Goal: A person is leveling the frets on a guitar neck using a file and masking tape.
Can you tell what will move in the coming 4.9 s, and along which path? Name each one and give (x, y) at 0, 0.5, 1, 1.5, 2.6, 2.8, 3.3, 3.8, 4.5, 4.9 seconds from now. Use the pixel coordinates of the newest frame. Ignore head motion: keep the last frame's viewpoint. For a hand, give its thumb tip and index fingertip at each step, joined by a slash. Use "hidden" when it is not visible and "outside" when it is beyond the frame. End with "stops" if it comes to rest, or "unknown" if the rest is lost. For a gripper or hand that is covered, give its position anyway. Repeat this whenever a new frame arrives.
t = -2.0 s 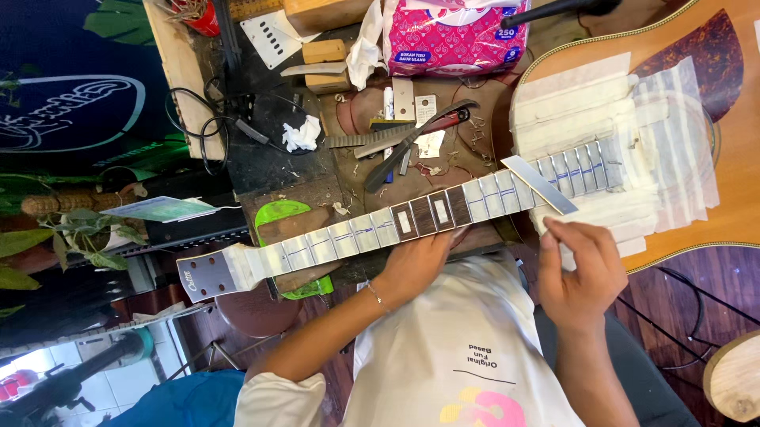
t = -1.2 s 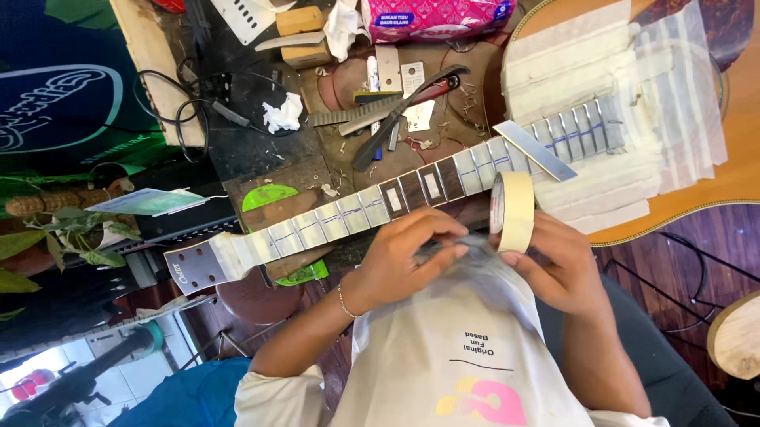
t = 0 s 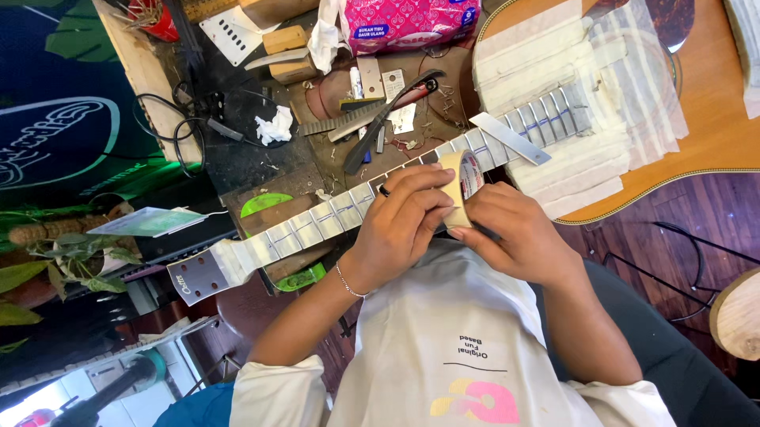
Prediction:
roll of cream masking tape: (461, 187) (466, 298) (478, 349) (482, 325) (495, 276) (493, 278) (436, 251) (442, 248) (464, 225) (462, 223)
left hand: (452, 206)/(450, 200) (470, 319)/(456, 311) (483, 368)/(469, 364) (491, 348)/(471, 339) (507, 285)/(489, 286) (508, 292)/(484, 291) (450, 260)/(429, 260) (437, 212)/(416, 214) (438, 131)/(421, 136) (440, 132)/(425, 136)
right hand: (455, 231)/(461, 226) (455, 327)/(467, 326) (463, 370)/(474, 374) (466, 352)/(474, 355) (483, 307)/(492, 310) (478, 310)/(487, 310) (434, 283)/(454, 286) (438, 255)/(457, 271) (451, 217)/(451, 250) (451, 216)/(447, 249)

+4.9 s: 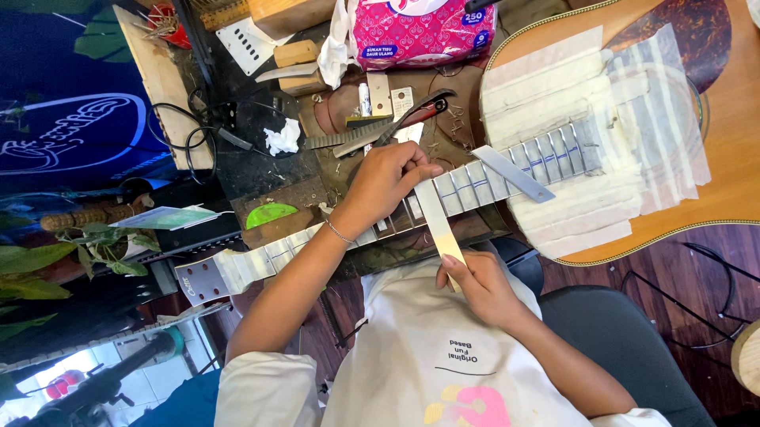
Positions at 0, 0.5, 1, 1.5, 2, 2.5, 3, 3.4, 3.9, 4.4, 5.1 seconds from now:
left hand: (439, 169)/(424, 171) (441, 169)/(426, 171) (433, 154)/(424, 144) (435, 174)/(428, 177) stops

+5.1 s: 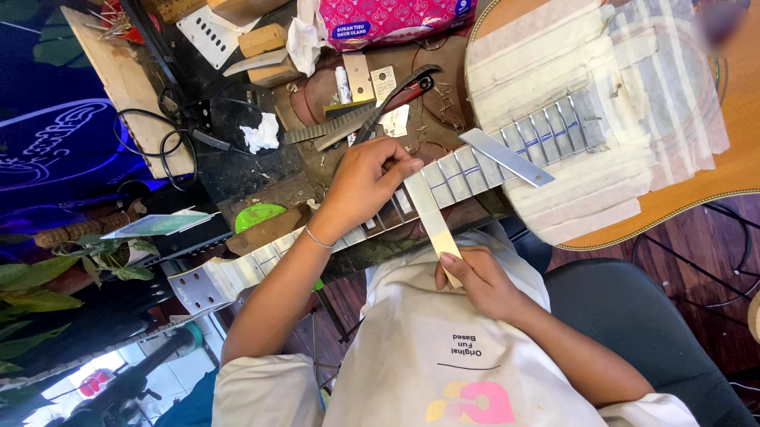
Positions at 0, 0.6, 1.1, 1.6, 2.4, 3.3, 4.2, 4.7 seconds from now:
steel snap-off cutter blade: (506, 158) (506, 158) (506, 158) (506, 158) (506, 158) (505, 148) (436, 228) (482, 178)
roll of cream masking tape: (449, 259) (449, 259) (451, 261) (451, 261) (451, 258) (443, 275) (471, 306) hidden
left hand: (418, 160)/(409, 166) (415, 175)/(413, 171) (439, 213)/(413, 170) (417, 196)/(414, 170) (409, 207)/(416, 186) (433, 261)/(449, 249) (454, 280)/(465, 267) (399, 231)/(393, 244)
right hand: (438, 250)/(448, 288) (442, 252)/(442, 287) (443, 256)/(443, 288) (442, 256)/(451, 288) (444, 258)/(450, 273) (518, 183)/(523, 157) (454, 225)/(435, 230) (500, 208)/(490, 183)

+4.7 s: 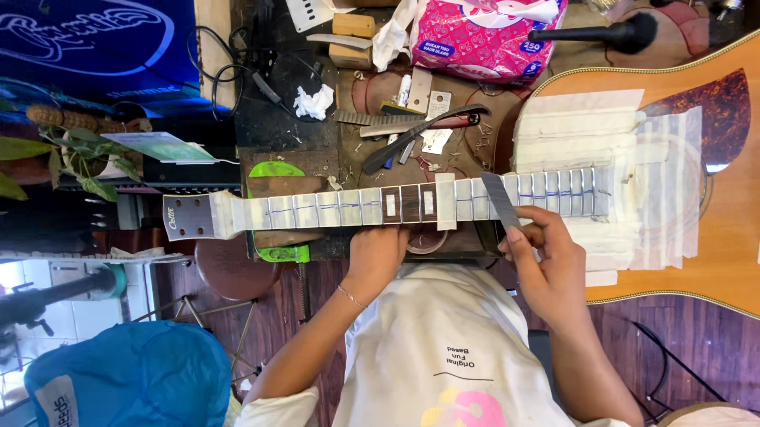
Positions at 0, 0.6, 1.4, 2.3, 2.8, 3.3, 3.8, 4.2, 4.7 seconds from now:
steel snap-off cutter blade: (503, 206) (398, 197) (433, 118) (435, 133) (433, 131) (436, 142) (435, 135) (456, 170) (460, 205)
left hand: (404, 234)/(392, 244) (397, 193)/(385, 206) (436, 112)/(417, 127) (436, 124)/(419, 135) (435, 125)/(418, 137) (437, 130)/(422, 140) (440, 128)/(424, 141) (454, 165)/(445, 167) (434, 161)/(443, 147)
right hand: (513, 233)/(513, 211) (460, 214)/(490, 159) (444, 191)/(488, 122) (443, 190)/(480, 124) (447, 224)/(479, 149) (443, 204)/(474, 138) (445, 185)/(468, 117) (453, 200)/(473, 162) (469, 222)/(466, 194)

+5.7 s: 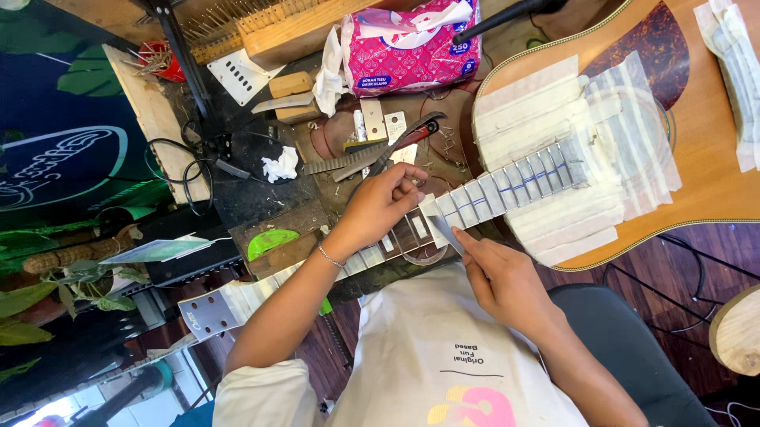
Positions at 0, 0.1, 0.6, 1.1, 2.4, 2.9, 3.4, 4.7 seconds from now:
steel snap-off cutter blade: (450, 236) (454, 245) (460, 257) (465, 263) (483, 268) (477, 257) (469, 259) (468, 258)
left hand: (417, 197)/(423, 179) (417, 197)/(423, 179) (422, 197)/(423, 189) (426, 204)/(427, 199) (435, 251)/(435, 244) (436, 250)/(433, 239) (439, 246)/(436, 243) (439, 241)/(432, 236)
right hand: (469, 259)/(453, 237) (474, 269)/(458, 245) (481, 282)/(468, 252) (488, 288)/(472, 260) (507, 289)/(485, 264) (499, 274)/(481, 253) stops

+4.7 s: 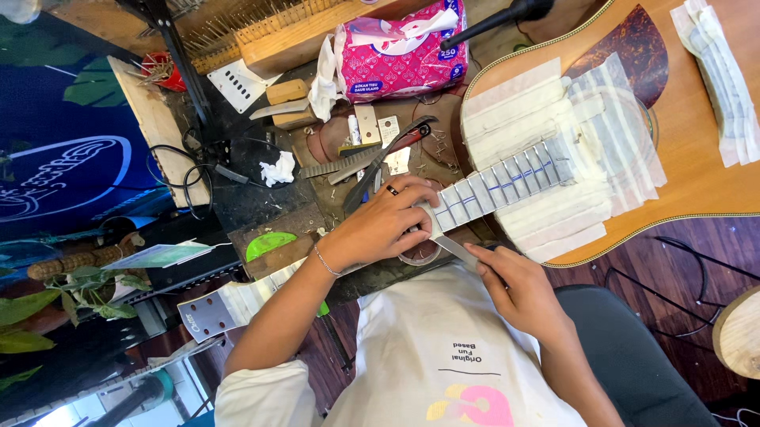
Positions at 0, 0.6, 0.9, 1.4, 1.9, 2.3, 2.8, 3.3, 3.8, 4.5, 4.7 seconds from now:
steel snap-off cutter blade: (458, 251) (464, 237) (442, 224) (441, 223) (454, 247) (474, 233) (454, 236) (428, 222) stops
thin sliver of masking tape: hidden hidden (408, 200) (405, 197) (384, 176) hidden hidden hidden hidden hidden hidden
left hand: (430, 236)/(423, 231) (417, 213)/(411, 209) (397, 191)/(393, 188) (388, 182)/(382, 180) (361, 165)/(358, 162) (390, 184)/(401, 182) (425, 214)/(422, 206) (416, 196)/(420, 197) (417, 212)/(420, 194) stops
right hand: (483, 266)/(466, 248) (482, 251)/(468, 231) (461, 239)/(450, 220) (458, 240)/(445, 222) (474, 264)/(458, 245) (483, 259)/(480, 228) (464, 260)/(461, 235) (444, 252)/(426, 224) (433, 256)/(421, 222) stops

